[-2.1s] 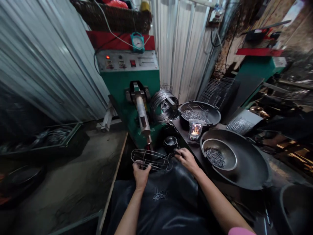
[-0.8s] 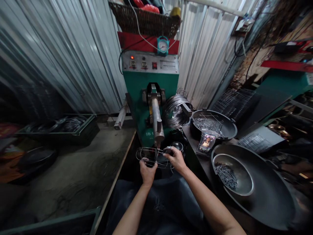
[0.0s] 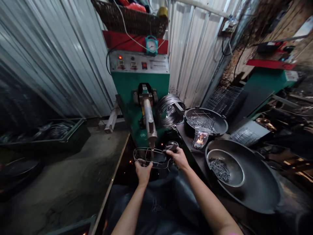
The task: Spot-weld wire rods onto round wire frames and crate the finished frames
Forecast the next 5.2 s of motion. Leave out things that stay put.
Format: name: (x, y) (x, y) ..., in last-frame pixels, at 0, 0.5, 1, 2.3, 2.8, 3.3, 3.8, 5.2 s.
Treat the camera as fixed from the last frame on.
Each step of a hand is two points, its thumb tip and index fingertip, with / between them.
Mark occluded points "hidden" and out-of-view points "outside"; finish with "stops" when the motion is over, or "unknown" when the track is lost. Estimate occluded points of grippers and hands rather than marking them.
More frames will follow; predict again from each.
round wire rack frame: (152, 158) (153, 160) (150, 158) (155, 156) (156, 156) (156, 157) (159, 157) (168, 164)
dark flat metal bar: (171, 149) (172, 149) (162, 149) (179, 152) (184, 152) (180, 157) (182, 159) (184, 161)
left hand: (151, 161)/(143, 160) (152, 163)/(144, 163) (149, 162)/(142, 163) (157, 160)/(148, 157) (157, 161)/(151, 157) (158, 161)/(154, 159) (157, 165)/(147, 158) (168, 158)/(166, 159)
right hand: (165, 150)/(165, 147) (167, 152)/(167, 149) (159, 152)/(159, 150) (172, 154)/(172, 151) (177, 155)/(176, 152) (173, 161)/(172, 157) (173, 160)/(172, 157) (172, 162)/(171, 159)

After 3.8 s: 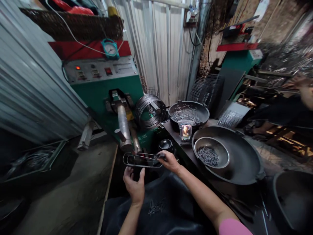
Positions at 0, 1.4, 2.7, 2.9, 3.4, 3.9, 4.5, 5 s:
round wire rack frame: (142, 160) (152, 164) (145, 176) (148, 176) (143, 169) (133, 162) (134, 162) (136, 164)
dark flat metal bar: (160, 156) (160, 158) (218, 155) (215, 155) (212, 156) stops
left hand: (142, 168)/(131, 164) (151, 158)/(150, 160) (141, 175)/(142, 173) (143, 174)/(143, 172) (141, 168)/(141, 165) (131, 158)/(132, 155) (132, 156)/(133, 153) (133, 155)/(134, 151)
right hand: (158, 159)/(157, 156) (157, 161)/(156, 159) (218, 158)/(219, 153) (218, 157)/(216, 154) (154, 163)/(152, 155) (141, 153)/(141, 151) stops

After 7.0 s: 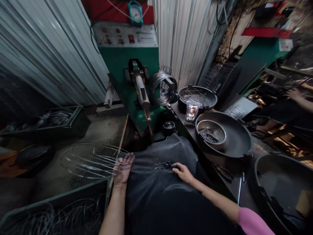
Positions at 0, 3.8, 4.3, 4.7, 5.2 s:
round wire rack frame: (95, 161) hidden hidden hidden (146, 130)
right hand: (173, 167)/(171, 165) (180, 153)/(177, 152) (181, 155)/(178, 150) (181, 154)/(179, 150) (180, 150)/(180, 149)

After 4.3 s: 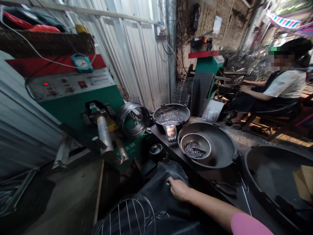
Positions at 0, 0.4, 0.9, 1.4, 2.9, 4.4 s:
round wire rack frame: hidden hidden (123, 175) (119, 168) (125, 166) (113, 163)
right hand: (173, 188)/(168, 181) (172, 186)/(170, 181) (170, 182)/(169, 180) (170, 180)/(170, 182) (170, 168)/(171, 170) (129, 166)/(130, 168)

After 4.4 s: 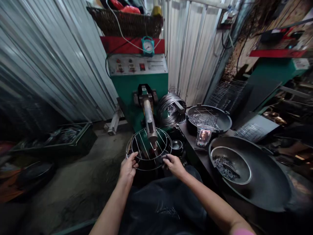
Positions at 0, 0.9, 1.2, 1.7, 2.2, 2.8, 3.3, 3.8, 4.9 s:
round wire rack frame: (149, 148) (145, 148) (145, 148) (144, 147) (145, 147) (144, 147) (143, 150) (142, 150) (144, 149)
left hand: (139, 152)/(132, 157) (135, 150)/(128, 155) (134, 150)/(127, 155) (133, 149)/(126, 154) (134, 148)/(127, 153) (133, 148)/(127, 153) (134, 152)/(126, 157) (134, 154)/(126, 160) (136, 153)/(130, 157)
right hand: (163, 158)/(162, 159) (160, 158)/(158, 159) (159, 157)/(157, 157) (157, 154)/(156, 155) (157, 154)/(156, 154) (187, 177)/(182, 176) (191, 179)/(187, 175) (188, 180)/(191, 180) (159, 159)/(158, 159)

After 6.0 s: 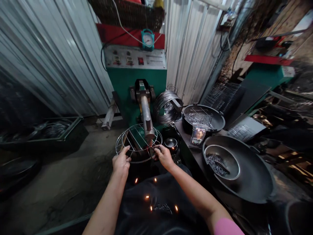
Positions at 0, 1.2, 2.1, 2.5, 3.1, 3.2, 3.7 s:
left hand: (130, 145)/(125, 150) (126, 150)/(122, 153) (130, 154)/(121, 157) (133, 151)/(123, 155) stops
right hand: (155, 148)/(154, 148) (184, 184)/(184, 183) (150, 158)/(149, 160) (152, 155)/(151, 156) (154, 153)/(153, 154) stops

